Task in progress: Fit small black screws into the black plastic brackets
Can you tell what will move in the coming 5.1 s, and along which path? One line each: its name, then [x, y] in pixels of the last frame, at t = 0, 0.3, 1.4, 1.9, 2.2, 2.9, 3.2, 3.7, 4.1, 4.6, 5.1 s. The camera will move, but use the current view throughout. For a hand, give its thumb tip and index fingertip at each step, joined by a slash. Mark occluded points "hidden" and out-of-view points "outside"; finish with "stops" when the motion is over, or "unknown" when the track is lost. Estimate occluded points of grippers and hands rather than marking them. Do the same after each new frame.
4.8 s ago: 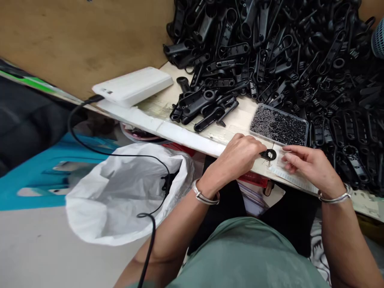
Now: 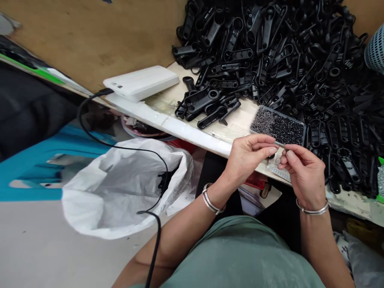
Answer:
black plastic bracket: [221, 125] [221, 125] [221, 125] [221, 125] [221, 125] [254, 151] [259, 153] [261, 155] [260, 154] [260, 154] [258, 159]
left hand: [225, 150]/[218, 142] [224, 152]/[217, 145] [224, 158]/[219, 152] [210, 173]/[214, 168] [206, 174]/[212, 170] [198, 154]/[205, 149] [203, 154]/[205, 154] [209, 159]/[208, 157] [208, 157]/[208, 159] [208, 159]/[209, 160] [203, 157]/[209, 158]
right hand: [229, 153]/[228, 148] [226, 156]/[230, 153] [221, 161]/[215, 157] [214, 177]/[209, 177] [212, 177]/[208, 179] [221, 166]/[218, 167] [225, 162]/[222, 163] [225, 159]/[223, 162] [220, 160]/[218, 164] [222, 157]/[222, 167] [217, 158]/[215, 165]

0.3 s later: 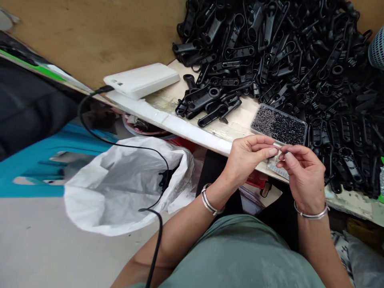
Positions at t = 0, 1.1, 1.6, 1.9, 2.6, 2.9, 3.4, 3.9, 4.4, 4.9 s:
black plastic bracket: [223, 124] [223, 124] [223, 124] [223, 124] [256, 150] [261, 153] [263, 154] [262, 153] [262, 153] [259, 159]
left hand: [226, 151]/[218, 144] [225, 157]/[220, 151] [210, 172]/[215, 167] [207, 173]/[212, 169] [199, 153]/[206, 148] [204, 153]/[206, 153] [210, 158]/[208, 156] [209, 156]/[209, 158] [209, 158]/[210, 159] [204, 156]/[209, 157]
right hand: [227, 155]/[231, 152] [222, 160]/[216, 156] [215, 176]/[209, 176] [213, 176]/[208, 178] [222, 165]/[219, 166] [226, 161]/[223, 163] [226, 158]/[223, 161] [221, 159]/[219, 163] [222, 157]/[223, 166] [218, 157]/[216, 164]

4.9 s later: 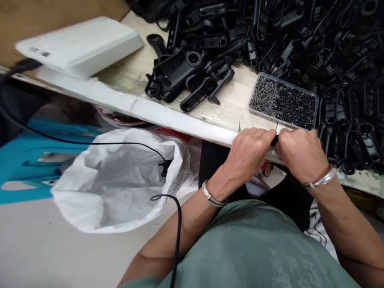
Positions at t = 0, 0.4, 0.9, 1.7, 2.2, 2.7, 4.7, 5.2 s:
black plastic bracket: [275, 141] [295, 139] [311, 149] [381, 114] hidden hidden hidden hidden
left hand: [208, 141]/[214, 142] [223, 146]/[224, 139] [223, 153]/[229, 147] [171, 104]/[171, 101] [158, 95]/[161, 106] [170, 107]/[171, 112] unknown
right hand: [223, 141]/[222, 150] [232, 145]/[238, 129] [227, 143]/[229, 130] [309, 98]/[311, 81] unknown

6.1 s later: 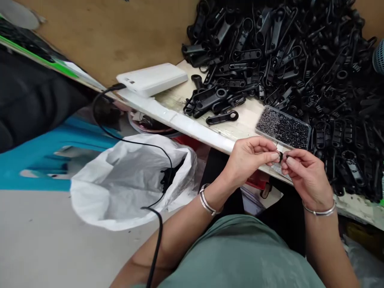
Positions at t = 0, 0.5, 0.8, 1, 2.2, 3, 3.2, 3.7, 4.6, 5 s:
black plastic bracket: [278, 157] [278, 157] [278, 157] [278, 157] [265, 162] [271, 164] [271, 163] [272, 164] [268, 164] [267, 165]
left hand: [232, 158]/[219, 152] [231, 162]/[219, 156] [232, 164]/[220, 159] [231, 165]/[221, 160] [211, 164]/[209, 165] [218, 158]/[220, 164] [219, 158]/[221, 162] [220, 158]/[222, 163] [217, 164]/[228, 155] [216, 164]/[227, 154]
right hand: [229, 161]/[231, 156] [224, 163]/[225, 160] [222, 163]/[224, 161] [224, 163]/[223, 162] [232, 168]/[229, 169] [230, 168]/[227, 170] stops

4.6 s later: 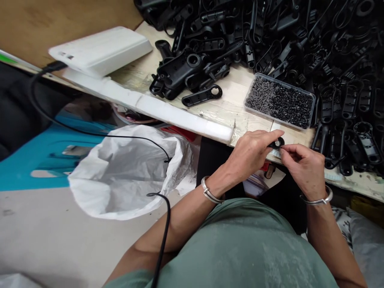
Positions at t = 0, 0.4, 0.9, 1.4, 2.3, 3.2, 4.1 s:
black plastic bracket: [276, 143] [275, 144] [274, 142] [269, 142] [270, 140] [271, 144] [287, 145]
left hand: [213, 147]/[226, 136] [212, 147]/[225, 134] [213, 147]/[223, 140] [205, 148]/[214, 134] [207, 148]/[215, 135] [206, 149]/[214, 136] [213, 149]/[219, 137]
right hand: [227, 151]/[223, 154] [227, 151]/[224, 153] [226, 151]/[223, 153] [226, 149]/[222, 152] [223, 148]/[220, 153] [222, 148]/[219, 151] [222, 144]/[228, 134]

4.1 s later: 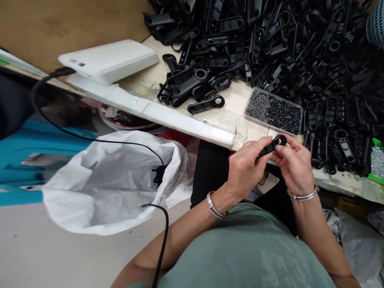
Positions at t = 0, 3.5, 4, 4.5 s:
black plastic bracket: hidden [236, 38] [212, 28] [238, 59]
left hand: [213, 151]/[218, 141] [158, 58]/[163, 57] [116, 22]/[114, 21] [151, 54]/[149, 60]

